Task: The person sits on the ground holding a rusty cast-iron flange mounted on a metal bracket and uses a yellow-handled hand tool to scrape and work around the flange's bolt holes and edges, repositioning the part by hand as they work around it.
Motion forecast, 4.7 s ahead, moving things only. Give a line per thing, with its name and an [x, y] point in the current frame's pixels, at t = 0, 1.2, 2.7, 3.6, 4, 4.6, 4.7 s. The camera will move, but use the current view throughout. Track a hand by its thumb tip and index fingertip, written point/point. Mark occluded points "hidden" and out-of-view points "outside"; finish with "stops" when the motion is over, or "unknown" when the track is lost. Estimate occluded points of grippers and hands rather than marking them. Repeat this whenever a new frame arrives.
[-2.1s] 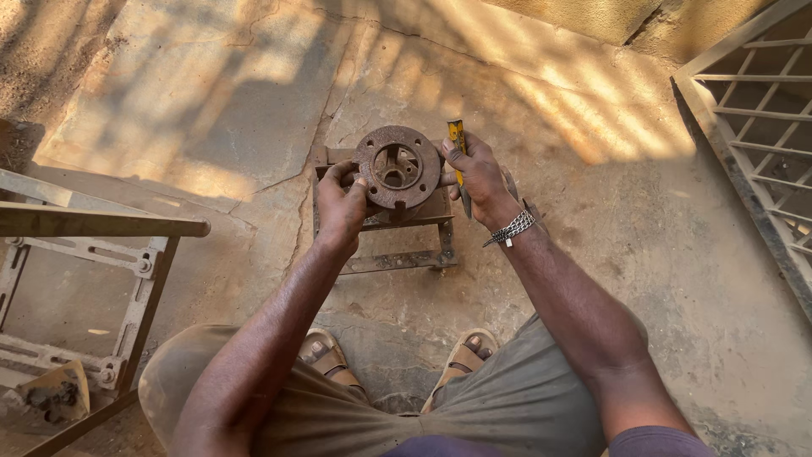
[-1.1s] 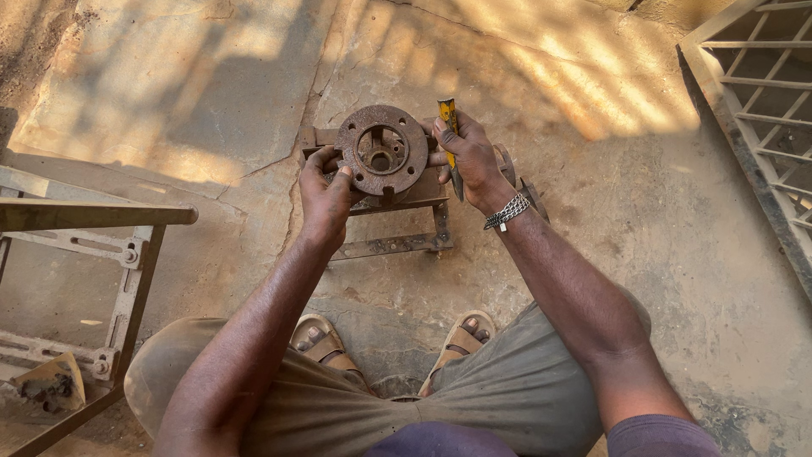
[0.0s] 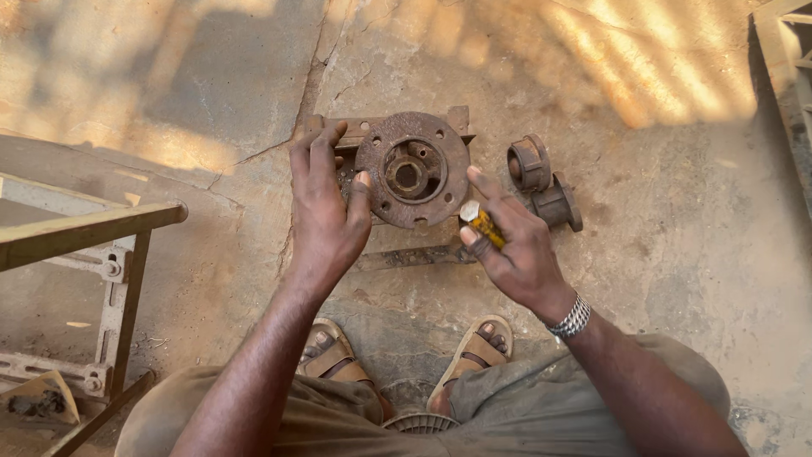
yellow-handled chisel: [482, 225] [518, 158] [468, 72] [450, 82] [476, 88] [462, 107] [483, 108]
left hand: [358, 177]/[338, 122] [433, 169]/[382, 104] [456, 198]/[373, 118] stops
right hand: [460, 231]/[470, 180] [497, 163]/[506, 139] [438, 83]/[456, 66] [428, 79]/[437, 74] [443, 88]/[458, 68] [444, 112]/[453, 94] [450, 112]/[463, 93]

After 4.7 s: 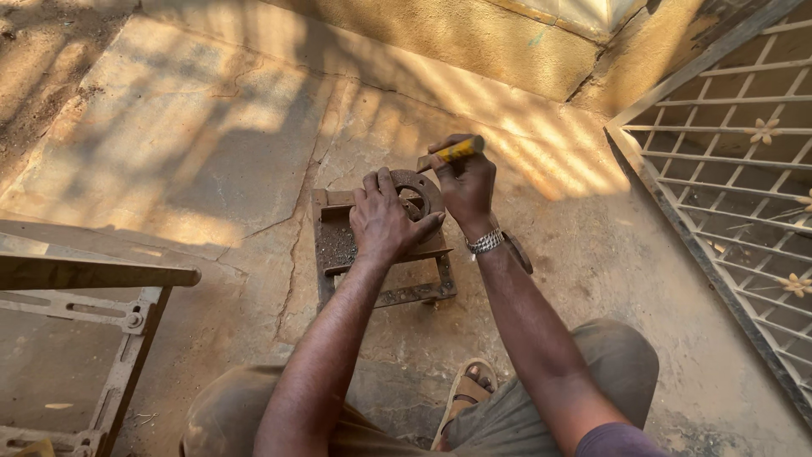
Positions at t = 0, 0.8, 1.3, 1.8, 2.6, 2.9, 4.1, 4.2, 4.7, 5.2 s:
yellow-handled chisel: [452, 152] [450, 155] [451, 153] [434, 155] [438, 146] [458, 146] [449, 144] [454, 151] stops

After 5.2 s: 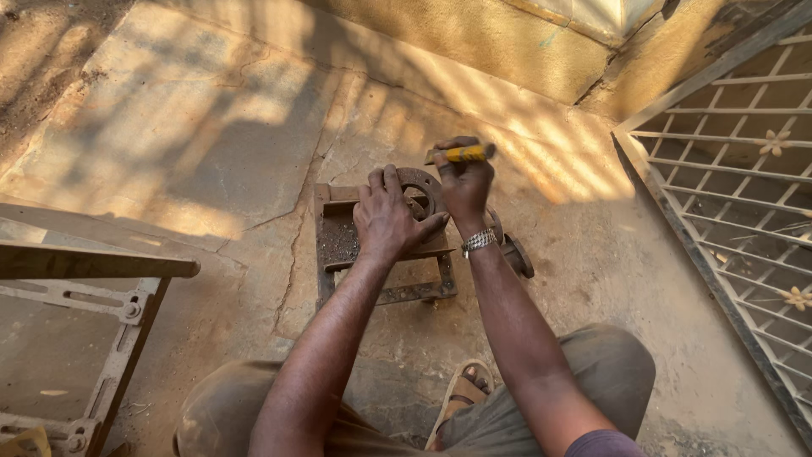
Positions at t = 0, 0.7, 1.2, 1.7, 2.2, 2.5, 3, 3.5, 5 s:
right hand: [441, 147]/[447, 141] [440, 159]/[449, 150] [447, 157]/[456, 151] [440, 157]/[444, 147] [434, 160]/[438, 151] [431, 169]/[436, 156] [434, 164]/[439, 152] stops

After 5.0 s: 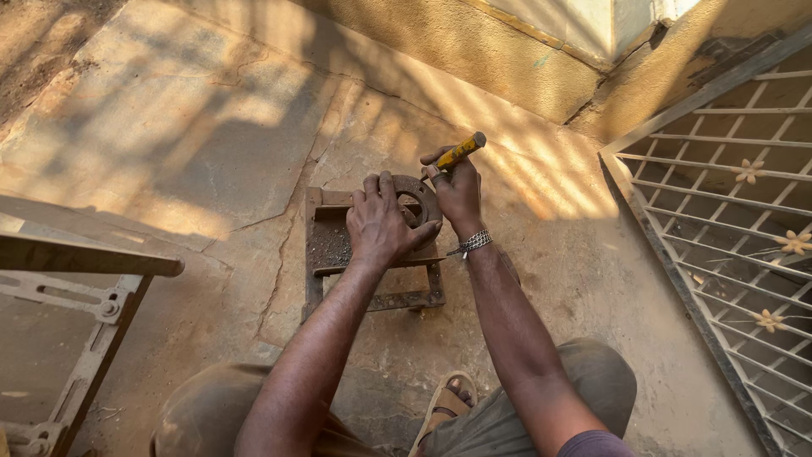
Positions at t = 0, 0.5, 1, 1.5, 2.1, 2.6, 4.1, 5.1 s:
yellow-handled chisel: [453, 156] [453, 176] [449, 228] [448, 230] [384, 164] [399, 174] [421, 145] [429, 147]
left hand: [439, 227]/[382, 177] [434, 225]/[382, 177] [432, 222]/[385, 173] [428, 223]/[431, 194] [387, 164]/[370, 149] [413, 177]/[406, 163] [431, 158]/[424, 145] [436, 152]/[437, 143]
right hand: [428, 168]/[431, 157] [431, 178]/[438, 168] [428, 204]/[433, 199] [421, 220]/[457, 177] [440, 263]/[445, 195] [420, 279]/[439, 213] [422, 276]/[432, 216] [413, 284]/[434, 214]

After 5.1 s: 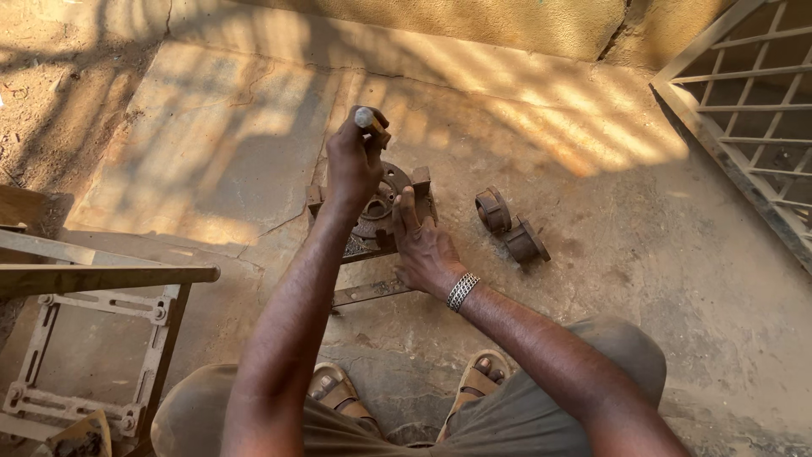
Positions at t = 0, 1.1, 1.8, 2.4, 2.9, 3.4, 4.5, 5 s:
yellow-handled chisel: [374, 129] [375, 125] [394, 126] [381, 121] [379, 121] [392, 131] [375, 114] [379, 117]
left hand: [385, 133]/[380, 123] [389, 137]/[378, 122] [404, 137]/[397, 123] [397, 125]/[388, 111] [391, 126]/[384, 109] [398, 140]/[393, 114] [386, 121]/[377, 105] [391, 122]/[382, 105]

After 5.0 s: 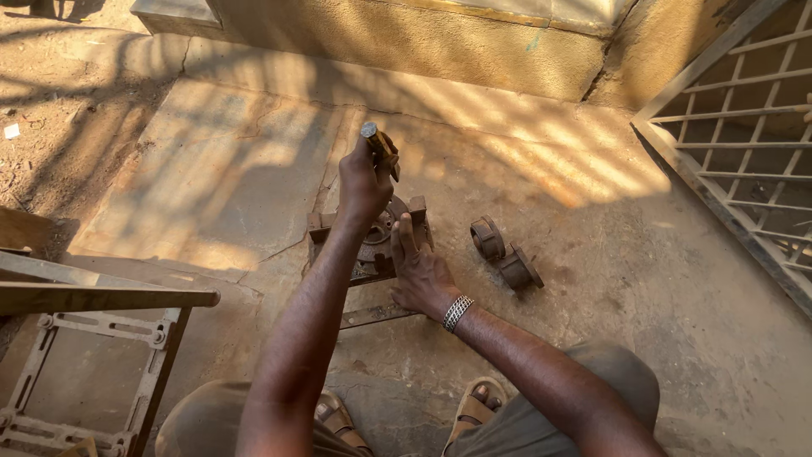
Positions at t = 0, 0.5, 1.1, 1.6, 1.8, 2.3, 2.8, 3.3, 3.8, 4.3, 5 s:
yellow-handled chisel: [381, 149] [376, 154] [377, 164] [377, 168] [377, 175] [375, 185] [377, 169] [375, 171] [373, 172] [368, 165] [390, 174]
left hand: [392, 154]/[384, 138] [387, 158]/[382, 149] [385, 172]/[379, 160] [385, 175]/[378, 163] [385, 179]/[377, 167] [386, 183]/[379, 181] [389, 171]/[380, 164] [385, 176]/[380, 168] [384, 179]/[379, 167] [380, 174]/[373, 163] [397, 182]/[394, 167]
right hand: [389, 289]/[399, 221] [393, 291]/[398, 222] [391, 290]/[403, 222] [394, 291]/[400, 223] [392, 289]/[395, 222] [397, 286]/[398, 221] [398, 287]/[398, 222] [399, 285]/[398, 224] [400, 286]/[399, 224] [398, 287]/[399, 224] [403, 279]/[397, 220]

